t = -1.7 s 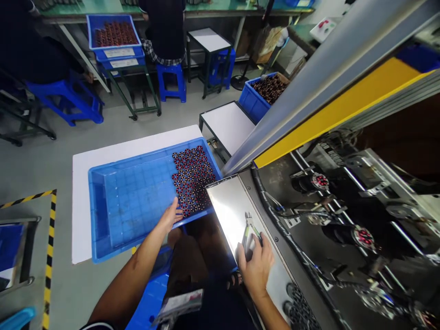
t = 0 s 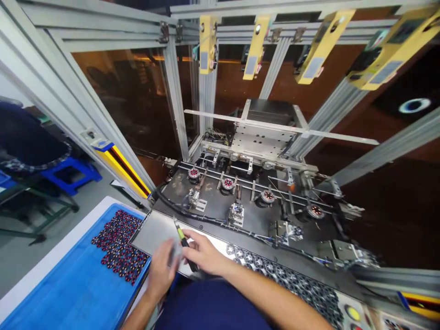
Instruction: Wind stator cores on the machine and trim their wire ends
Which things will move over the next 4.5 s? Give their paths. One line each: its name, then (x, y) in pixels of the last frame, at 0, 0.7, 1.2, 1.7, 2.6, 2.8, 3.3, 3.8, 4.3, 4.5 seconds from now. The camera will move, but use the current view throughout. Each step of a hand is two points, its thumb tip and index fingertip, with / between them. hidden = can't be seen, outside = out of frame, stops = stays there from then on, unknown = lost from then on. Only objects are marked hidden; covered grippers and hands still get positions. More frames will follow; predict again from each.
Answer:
green-handled wire cutters: (182, 237) (182, 199) (182, 181) (184, 181) (218, 196) (218, 196) (219, 194) (261, 217) (263, 213) (265, 214)
left hand: (176, 254)/(172, 244) (198, 255)/(197, 249) stops

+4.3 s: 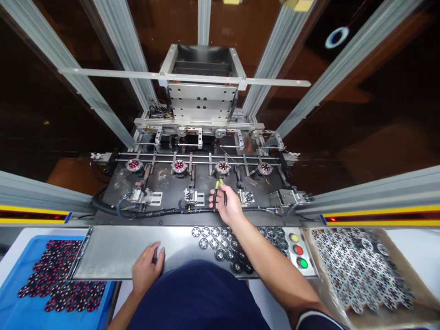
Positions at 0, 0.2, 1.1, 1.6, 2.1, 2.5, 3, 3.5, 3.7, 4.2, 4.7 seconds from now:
green-handled wire cutters: (219, 185) (220, 185) (268, 191) (267, 186) (257, 252) (170, 244) (167, 240) stops
left hand: (163, 250)/(161, 244) (163, 250)/(161, 244) (163, 251)/(160, 244) (163, 251)/(159, 244) (164, 251)/(160, 244) (163, 251)/(171, 259) (156, 256)/(154, 256) (129, 173)/(128, 162) (138, 167)/(139, 157) (138, 168)/(140, 161) (138, 160)/(139, 153)
right hand: (221, 184)/(218, 187) (221, 183)/(219, 185) (274, 192)/(269, 190) (273, 188)/(268, 186) (265, 270)/(241, 239) (164, 262)/(166, 243) (176, 259)/(174, 245) (182, 167)/(180, 160) (178, 171)/(174, 163) (177, 173)/(173, 166) (174, 167)/(172, 162)

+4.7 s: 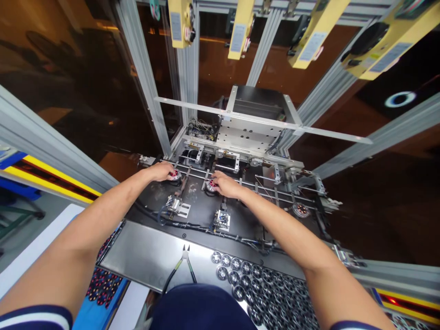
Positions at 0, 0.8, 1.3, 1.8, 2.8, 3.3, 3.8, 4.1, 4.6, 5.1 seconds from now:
red-wire wound stator: (173, 174) (155, 173) (149, 254) stops
red-wire wound stator: (212, 184) (199, 269) (161, 256) stops
copper-wire wound stator: (254, 197) (254, 197) (254, 197) (254, 197) (256, 200) (275, 205) (179, 244) (137, 273) (140, 271) (143, 268)
copper-wire wound stator: (300, 210) (300, 210) (300, 210) (300, 210) (299, 212) (299, 211) (303, 210) (217, 237) (186, 253) (157, 268)
left hand: (178, 172)/(179, 166) (156, 188)/(159, 182) (150, 262)/(151, 257) (239, 205)/(244, 196) (257, 204)/(261, 198) (273, 208)/(269, 206) (175, 253)/(183, 243) (139, 277)/(142, 271) (141, 278)/(139, 264) (142, 284)/(138, 270)
right hand: (208, 187)/(207, 181) (199, 281)/(195, 280) (159, 268)/(160, 261) (314, 216)/(311, 214) (298, 215)/(296, 207) (299, 214)/(297, 209) (304, 211)/(303, 208) (228, 255)/(219, 251) (142, 322)/(128, 316) outside

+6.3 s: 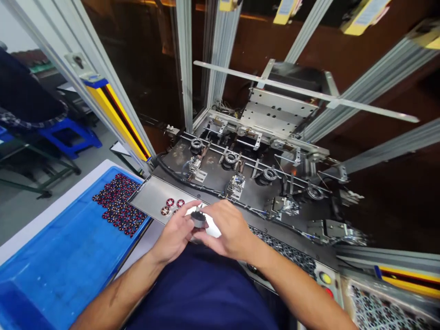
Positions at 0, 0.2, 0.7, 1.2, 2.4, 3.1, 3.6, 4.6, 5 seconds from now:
bare gray stator core: (198, 219) (200, 221) (204, 226) (193, 214) (198, 143) stops
bare gray stator core: hidden hidden hidden hidden hidden hidden (223, 222) (199, 232) (209, 242)
left hand: (194, 218)/(202, 204) (190, 216)/(198, 212) (203, 235)/(207, 215) (183, 225)/(186, 203) (168, 202)/(161, 193) (159, 203)/(151, 194) (180, 213)/(173, 198) (191, 234)/(196, 219) (204, 249)/(205, 236)
right hand: (199, 233)/(198, 216) (203, 230)/(201, 213) (213, 233)/(204, 228) (198, 210)/(195, 214) (194, 145)/(195, 143) (211, 161)/(203, 148) (221, 229)/(219, 220) (204, 238)/(199, 227) (214, 248)/(211, 232)

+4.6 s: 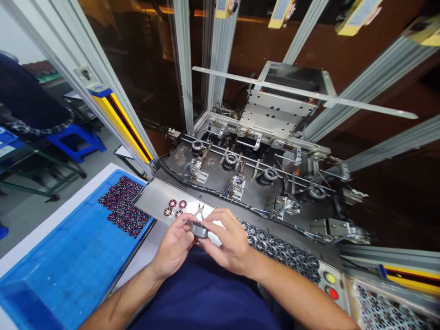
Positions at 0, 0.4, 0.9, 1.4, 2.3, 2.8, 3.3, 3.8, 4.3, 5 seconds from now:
bare gray stator core: (199, 230) (207, 242) (211, 237) (231, 163) (230, 159) stops
bare gray stator core: hidden hidden hidden hidden hidden hidden (230, 237) (227, 240) (234, 249) (247, 274)
left hand: (192, 233)/(198, 219) (204, 247)/(206, 235) (210, 245)/(217, 228) (194, 218)/(193, 198) (192, 213)/(189, 204) (179, 217)/(177, 209) (228, 248)/(238, 243) (229, 250)/(230, 245) (233, 254)/(229, 241) (237, 279)/(245, 259)
right hand: (205, 237)/(199, 226) (214, 245)/(209, 230) (225, 240)/(215, 234) (232, 170)/(230, 176) (228, 161)/(228, 160) (243, 166)/(231, 160) (241, 164)/(231, 157) (261, 244)/(254, 227) (242, 257)/(238, 239) (264, 287)/(257, 294)

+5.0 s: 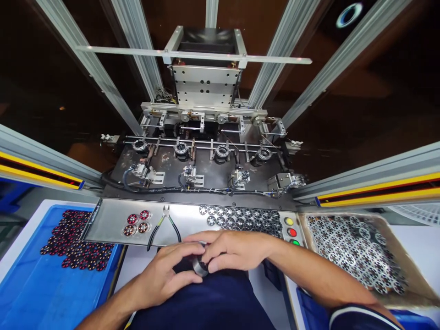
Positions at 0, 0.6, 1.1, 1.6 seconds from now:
bare gray stator core: (200, 265) (223, 151) stops
bare gray stator core: hidden (231, 243) (229, 243) (211, 241)
left hand: (196, 272)/(202, 248) (207, 237)/(215, 226) (216, 249)/(228, 247) (210, 249)/(211, 245)
right hand: (211, 273)/(206, 284) (220, 153)/(219, 150) stops

